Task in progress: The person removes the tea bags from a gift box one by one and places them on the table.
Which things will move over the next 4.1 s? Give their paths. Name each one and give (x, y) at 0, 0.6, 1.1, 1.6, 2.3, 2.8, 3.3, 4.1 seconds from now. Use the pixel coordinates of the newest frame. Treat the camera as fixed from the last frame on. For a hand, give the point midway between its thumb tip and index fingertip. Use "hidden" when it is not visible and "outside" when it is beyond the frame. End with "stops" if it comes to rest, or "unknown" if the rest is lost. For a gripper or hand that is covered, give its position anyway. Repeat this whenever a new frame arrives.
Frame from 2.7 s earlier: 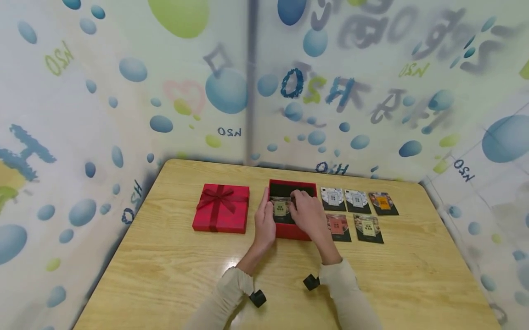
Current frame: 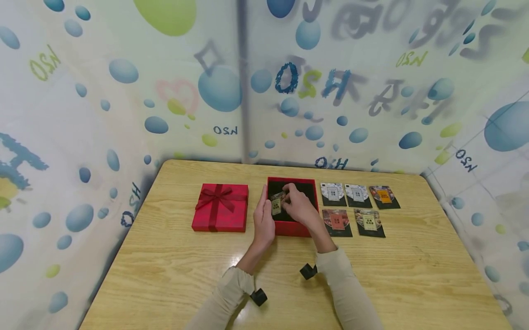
black tea bag with pale green label: (278, 204) (277, 205) (279, 206) (290, 200) (320, 200) (350, 202) (376, 205) (399, 221)
right hand: (278, 195) (275, 199) (276, 197) (288, 184) (321, 183) (352, 184) (377, 190) (405, 210)

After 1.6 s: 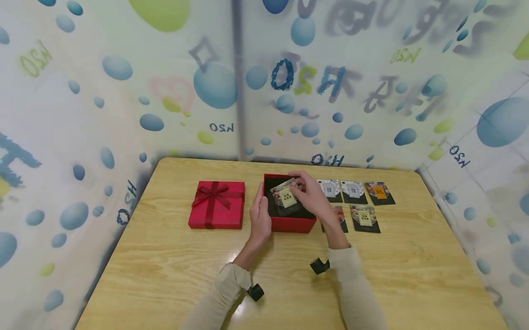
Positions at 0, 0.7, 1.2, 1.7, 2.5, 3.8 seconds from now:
black tea bag with pale green label: (286, 197) (316, 197) (346, 198) (372, 201) (394, 216) (390, 221)
right hand: (285, 181) (317, 180) (348, 180) (373, 186) (400, 206) (386, 195)

